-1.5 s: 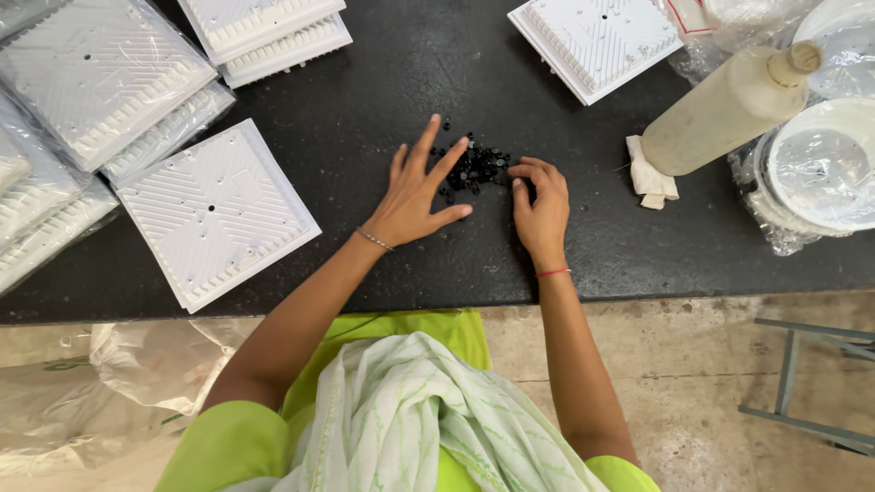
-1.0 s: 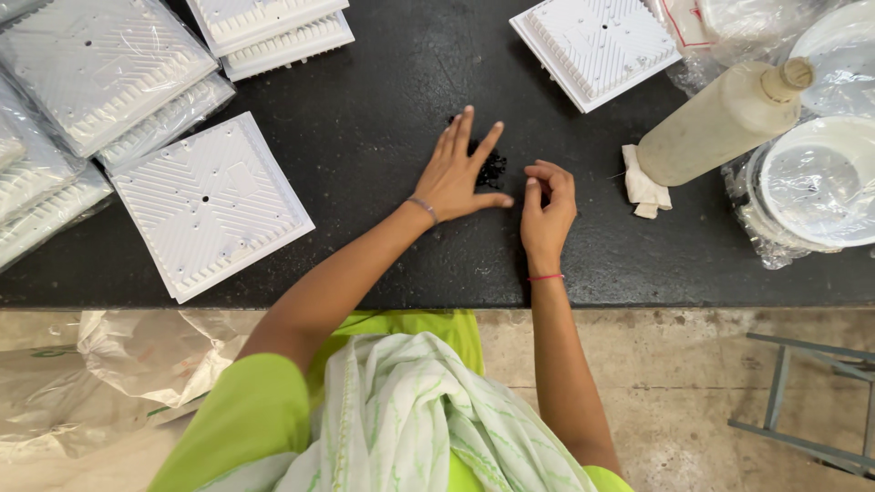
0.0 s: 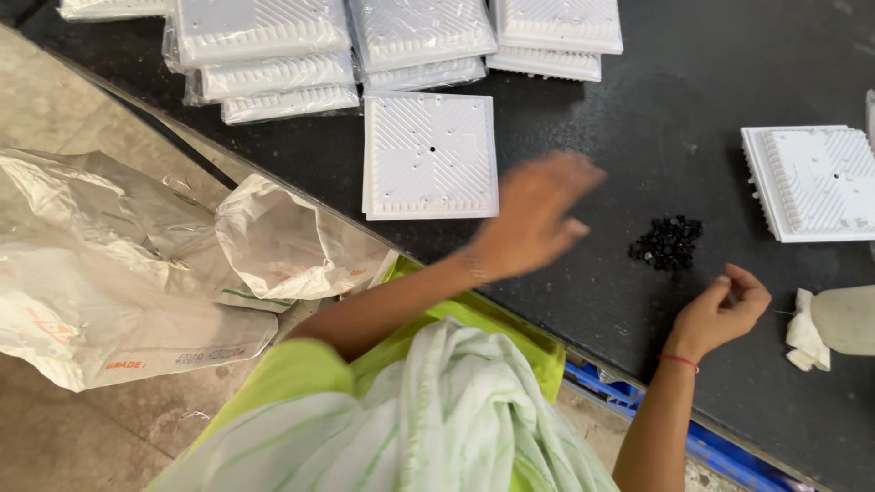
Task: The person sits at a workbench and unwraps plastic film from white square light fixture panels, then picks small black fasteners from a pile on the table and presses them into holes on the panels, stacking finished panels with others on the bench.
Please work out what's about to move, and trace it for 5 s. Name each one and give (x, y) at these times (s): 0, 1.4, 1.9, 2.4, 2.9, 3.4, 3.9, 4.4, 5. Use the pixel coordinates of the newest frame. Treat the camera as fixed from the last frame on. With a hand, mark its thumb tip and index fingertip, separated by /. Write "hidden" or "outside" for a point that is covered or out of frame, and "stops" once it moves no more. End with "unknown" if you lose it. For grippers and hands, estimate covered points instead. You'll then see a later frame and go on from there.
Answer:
white square ribbed panel: (432, 150) (534, 224) (588, 267) (725, 275) (705, 280) (614, 242) (561, 219) (575, 207) (545, 206)
white square ribbed panel: hidden (501, 183) (510, 199) (510, 199) (507, 203) (435, 176) (423, 175) stops
left hand: (570, 233)/(583, 178) (460, 235)/(469, 213) (442, 220)/(448, 201) (464, 228)/(475, 215) (449, 198)/(439, 147) (417, 168)/(416, 151) (480, 208)/(496, 197) (506, 159)/(520, 131) (481, 159)/(492, 119)
right hand: (726, 276)/(730, 269) (603, 269)/(599, 261) (659, 315)/(644, 302) (715, 357)/(713, 336) (704, 361)/(702, 337) (653, 307)/(643, 284) (622, 266)/(609, 248) (650, 245)/(663, 229) (616, 242)/(631, 214)

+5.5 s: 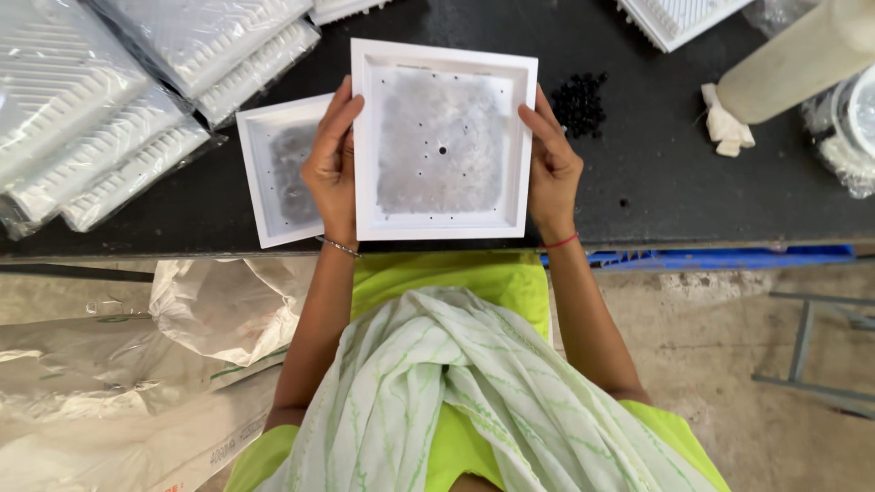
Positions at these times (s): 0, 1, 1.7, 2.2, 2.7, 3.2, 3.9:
white square ribbed panel: (443, 145) (480, 173) (497, 184) (486, 185) (483, 186) (489, 184) (491, 189)
left hand: (358, 128)/(359, 100) (406, 203)/(408, 180) (435, 220)/(427, 190) (454, 234)/(429, 190) (457, 236)/(430, 190) stops
right hand: (526, 147)/(521, 114) (547, 181)/(537, 175) (594, 142)/(603, 136) (509, 184)/(506, 170) (503, 189)/(499, 173) (508, 182)/(504, 156) (509, 188)/(466, 122)

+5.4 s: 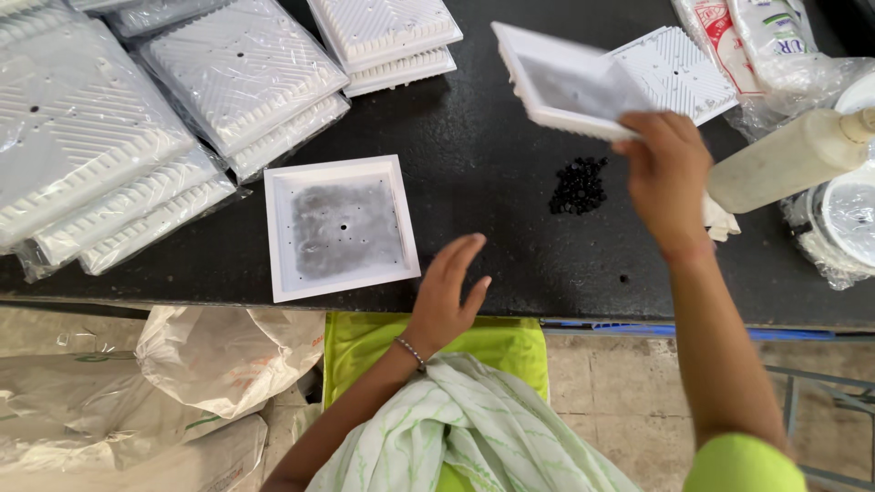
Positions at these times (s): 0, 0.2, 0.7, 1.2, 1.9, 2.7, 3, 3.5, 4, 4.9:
white square ribbed panel: (574, 85) (567, 51) outside (480, 26) stops
white square ribbed panel: (340, 227) (340, 227) (340, 227) (340, 227) (339, 219) (353, 233) (353, 235) (361, 250) (439, 211) (439, 233)
left hand: (487, 279)/(477, 235) (486, 276)/(482, 242) (487, 281)/(486, 259) (496, 286)/(493, 278) (274, 260)/(259, 244) (248, 270)/(242, 259) (252, 272)/(248, 260) (295, 266)/(307, 248) (380, 250)/(368, 226) (392, 257)/(378, 232)
right hand: (624, 147)/(627, 134) (594, 94)/(575, 82) (549, 33)/(547, 10) (433, 156)/(422, 142) (393, 288)/(383, 263) (393, 296)/(377, 284) (389, 299)/(375, 286) (421, 295)/(403, 287) (574, 210)/(580, 196) (553, 207)/(562, 201)

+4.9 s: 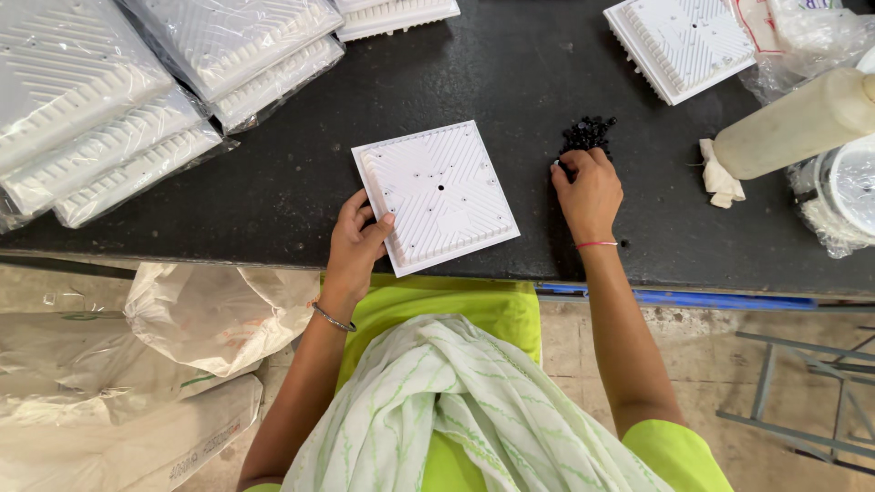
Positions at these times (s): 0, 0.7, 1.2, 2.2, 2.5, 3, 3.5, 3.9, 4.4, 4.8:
white square ribbed panel: (437, 193) (439, 194) (440, 193) (442, 192) (442, 193) (441, 198) (440, 194) (461, 171) (514, 90) outside
small black fastener: hidden hidden (471, 176) (449, 184) (451, 189) (450, 187) (450, 186) (469, 177) (516, 98) outside
left hand: (389, 217)/(374, 191) (389, 218)/(375, 191) (393, 216)/(379, 190) (397, 215)/(381, 189) (396, 216)/(382, 190) (395, 220)/(382, 195) (391, 212)/(395, 193) (394, 196)/(400, 170) (422, 203)/(395, 160) (432, 218)/(409, 185)
right hand: (555, 168)/(565, 161) (558, 176)/(566, 166) (480, 183)/(478, 168) (462, 180)/(450, 109) (457, 192)/(423, 118) (457, 199)/(422, 130) (500, 154)/(501, 135) (543, 184)/(525, 171) (591, 149)/(578, 135) outside

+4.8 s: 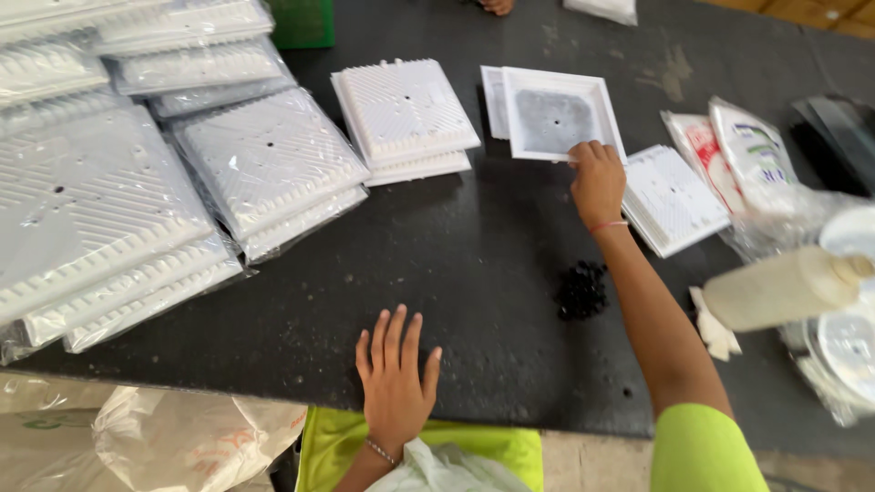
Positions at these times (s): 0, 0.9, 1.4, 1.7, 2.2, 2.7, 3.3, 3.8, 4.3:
white square ribbed panel: (561, 118) (531, 95) (536, 106) (536, 106) (536, 106) (536, 106) (536, 106) hidden hidden
white square ribbed panel: (407, 105) (407, 105) (407, 105) (407, 106) (445, 108) (476, 122) (454, 292) (432, 327) (429, 323)
small black fastener: (556, 124) (529, 101) (529, 104) (528, 106) hidden hidden hidden hidden hidden
left hand: (436, 351)/(416, 317) (436, 356)/(419, 333) (439, 354)/(423, 332) (437, 349)/(423, 330) (441, 347)/(429, 330) (437, 340)/(422, 315) (390, 311)/(415, 288) (379, 346)/(381, 319) (380, 356)/(380, 327)
right hand: (577, 162)/(572, 158) (548, 134)/(544, 126) (521, 125)/(523, 112) (445, 118)/(458, 125) (499, 104)/(492, 106) (559, 135)/(546, 126) (516, 323)/(503, 305) (415, 411)/(414, 379) (579, 335)/(585, 324)

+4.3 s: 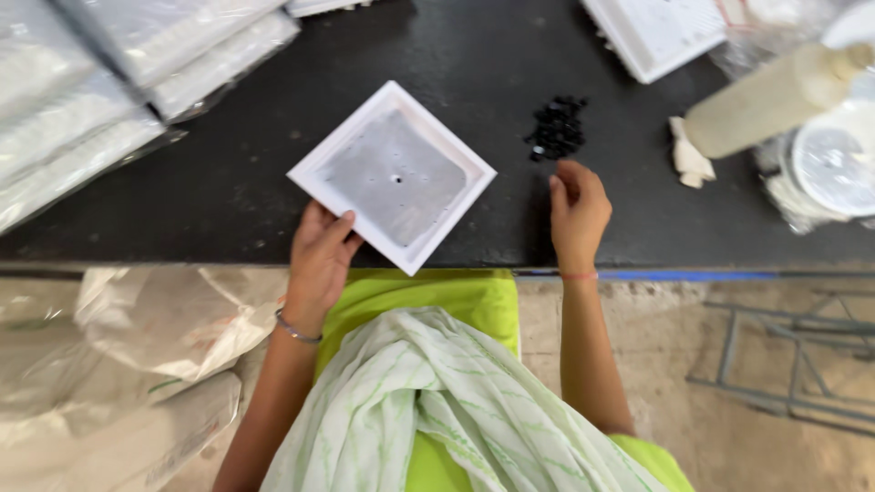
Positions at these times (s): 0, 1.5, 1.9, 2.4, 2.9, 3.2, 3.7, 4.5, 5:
white square ribbed panel: (394, 176) (400, 178) (407, 176) (443, 50) (419, 194) (407, 202) stops
small black fastener: hidden hidden (501, 136) (496, 142) (491, 147) (425, 182) (403, 191) (404, 190) (411, 190)
left hand: (347, 216)/(343, 188) (357, 216)/(351, 190) (368, 215)/(355, 186) (372, 131)/(354, 73) (381, 215)/(358, 174) (346, 230)/(339, 198) (332, 212)/(336, 190) stops
right hand: (552, 177)/(559, 164) (530, 163)/(536, 153) (504, 143)/(508, 130) (585, 88)/(594, 78) (497, 154)/(500, 142) (433, 187)/(430, 173) (411, 197)/(403, 184) (412, 184)/(404, 145) (419, 195)/(373, 122)

